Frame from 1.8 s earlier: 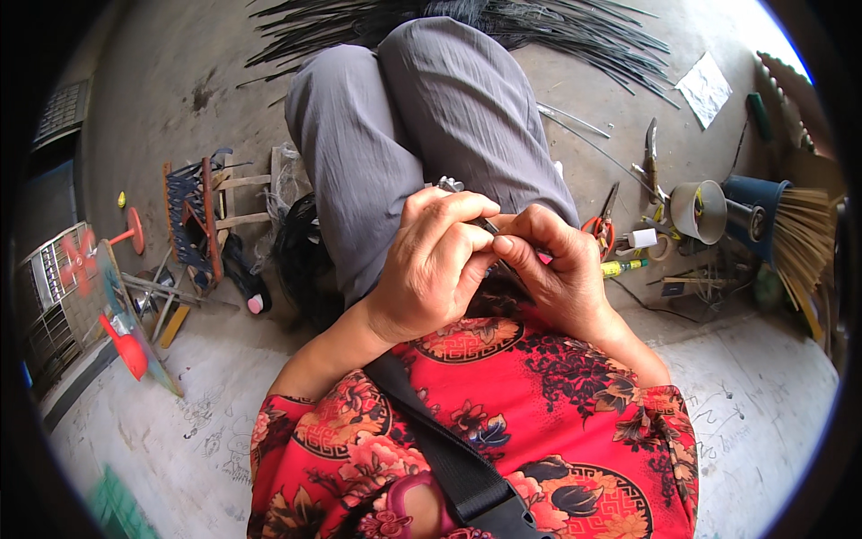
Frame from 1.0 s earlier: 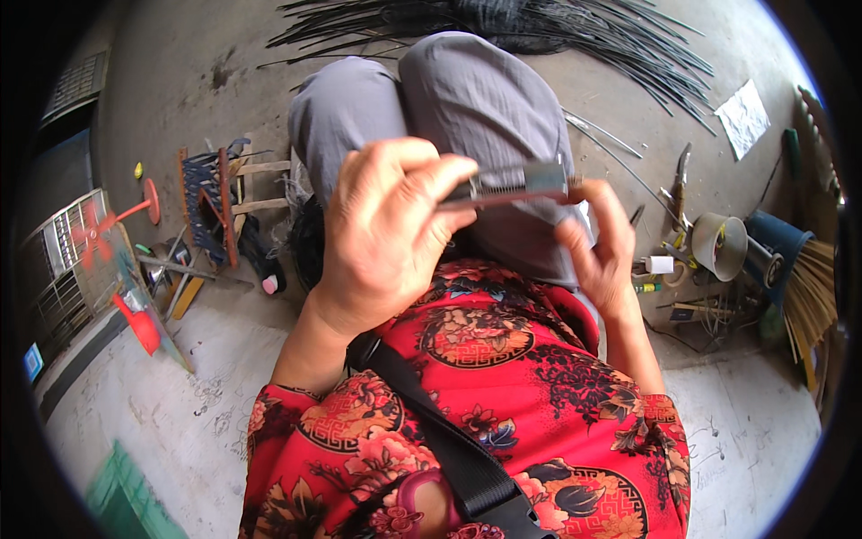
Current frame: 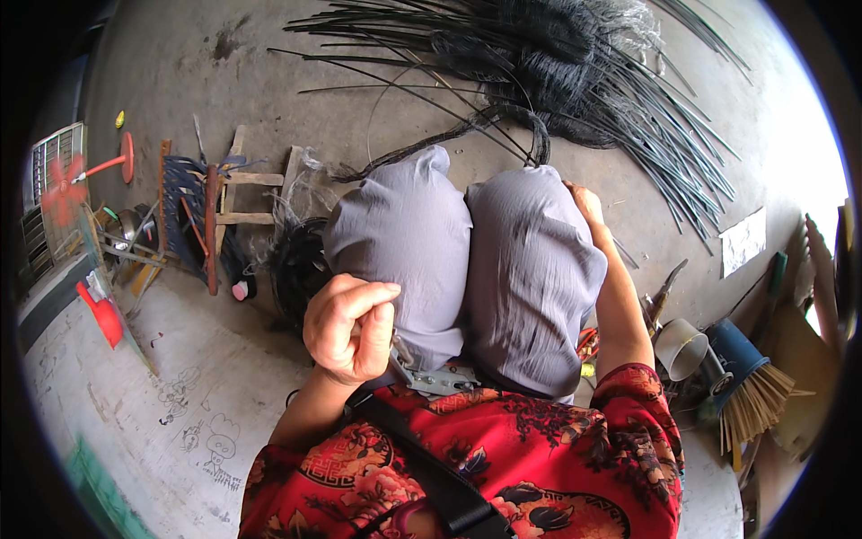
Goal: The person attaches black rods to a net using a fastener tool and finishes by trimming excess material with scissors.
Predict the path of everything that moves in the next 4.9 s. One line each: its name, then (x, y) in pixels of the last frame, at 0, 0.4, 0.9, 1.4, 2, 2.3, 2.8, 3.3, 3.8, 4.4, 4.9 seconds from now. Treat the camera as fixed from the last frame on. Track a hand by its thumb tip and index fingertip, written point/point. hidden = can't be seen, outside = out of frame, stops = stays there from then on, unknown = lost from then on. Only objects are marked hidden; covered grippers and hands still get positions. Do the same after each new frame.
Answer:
black flexible rod with dark netting: hidden (523, 134) (507, 98) (449, 169) (456, 198) (471, 215) (475, 218) (474, 215) (476, 214) (474, 221) (445, 226)
left hand: (375, 294)/(377, 281) (390, 263)/(395, 255) (336, 156)/(340, 137) (309, 131)/(333, 120) (126, 187)/(130, 172) (361, 142)/(387, 103) (418, 153)/(453, 117) (436, 163)/(436, 141) (418, 173)/(417, 156) (377, 149)/(399, 129) (356, 123)/(388, 140)
right hand: (546, 193)/(551, 189) (563, 175)/(563, 168) (573, 157)/(565, 156) (601, 245)/(608, 238) (718, 177)/(728, 143) (614, 154)/(592, 114) (570, 154)/(560, 125) (545, 160)/(536, 134) (534, 178)/(550, 152) (536, 144)/(534, 117) (476, 91)/(410, 50)

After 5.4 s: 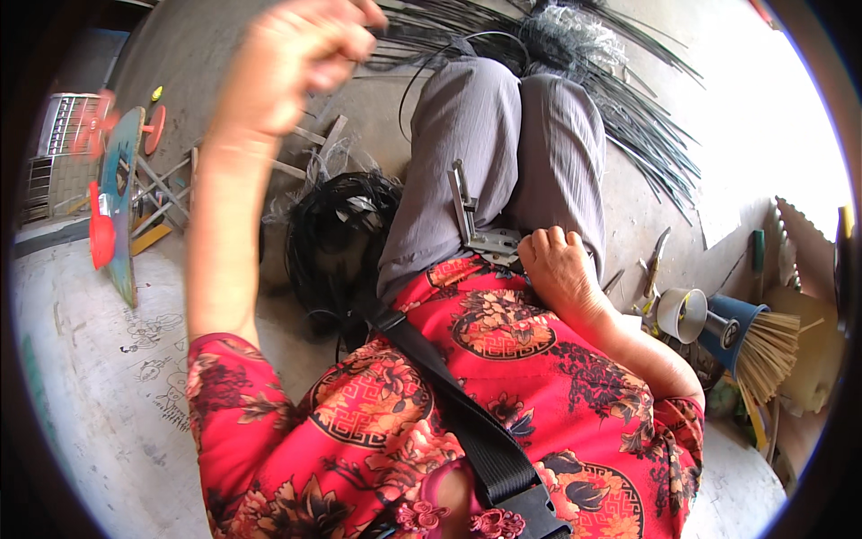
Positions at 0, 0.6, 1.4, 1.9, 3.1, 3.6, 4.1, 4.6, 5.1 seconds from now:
metal clip fastener pliers with black handles: (496, 245) (658, 141) (571, 140) (564, 135) (554, 76) (542, 94) (485, 58) (579, 25) (638, 174)
black flexible rod with dark netting: (461, 47) (484, 28) (585, 51) (528, 44) (475, 30) outside (314, 6) (464, 49) (484, 55)
left hand: (346, 28)/(363, 23) (425, 85)/(444, 95) (493, 117)/(504, 118) (514, 123)/(517, 96) (500, 74)/(501, 58) (427, 37)/(437, 43) (317, 23)/(335, 11) (446, 84)/(431, 57) (495, 106)/(514, 123)
right hand: (526, 261)/(527, 249) (593, 199)/(589, 165) (537, 176)/(518, 158) (540, 175)/(526, 155) (537, 104)/(557, 116) (518, 149)/(507, 145) (441, 90)/(420, 76) (540, 59)/(543, 59) (587, 161)/(584, 173)

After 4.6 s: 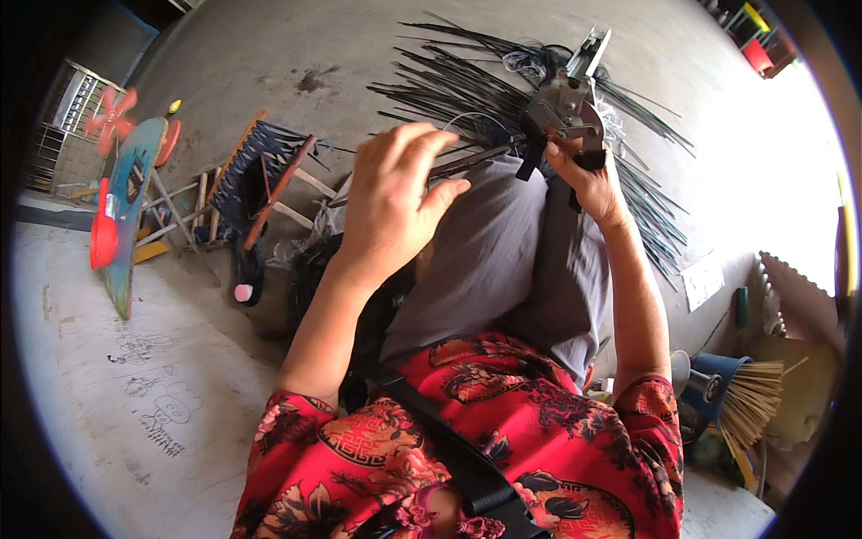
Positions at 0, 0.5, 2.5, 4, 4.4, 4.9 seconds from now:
metal clip fastener pliers with black handles: (566, 115) (612, 246) (537, 195) (488, 329) stops
black flexible rod with dark netting: (465, 137) (481, 139) (445, 143) (341, 52) (336, 38) (395, 159)
black flexible rod with grey-black netting: hidden hidden hidden (515, 144) (520, 151) (582, 162)
left hand: (447, 168)/(436, 143) (487, 187)/(502, 203) (486, 173)/(479, 172) (204, 127)/(217, 107) (238, 106)/(249, 84) (361, 130)/(328, 109)
right hand: (530, 143)/(533, 141) (567, 233)/(564, 244) (538, 246)/(545, 238) (561, 171)/(562, 167) (596, 201)/(588, 199) (623, 256)/(615, 248)

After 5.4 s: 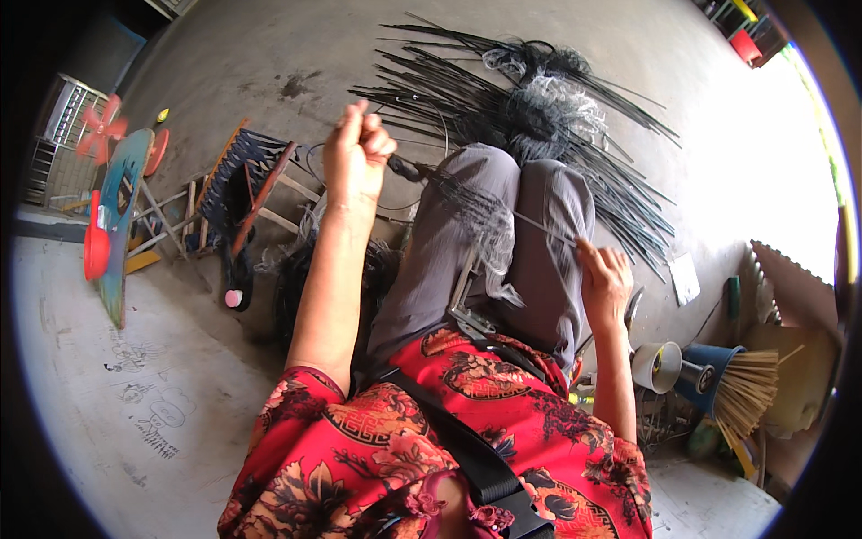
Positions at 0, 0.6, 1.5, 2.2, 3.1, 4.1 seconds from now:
metal clip fastener pliers with black handles: (473, 323) (473, 323) (473, 323) (473, 323) (476, 319) (493, 315)
black flexible rod with grey-black netting: (474, 197) (487, 192) (512, 221) (511, 222) (431, 102) (494, 128)
left hand: (333, 111)/(352, 102) (227, 146)/(239, 134) (477, 146)/(469, 137) (497, 106)/(514, 128) (401, 112)/(413, 121) (456, 154)/(474, 163)
right hand: (570, 253)/(570, 240) (736, 228)/(741, 216) (588, 150)/(576, 125) (584, 147)/(548, 113) (497, 352)/(500, 344) (498, 337)/(508, 318)

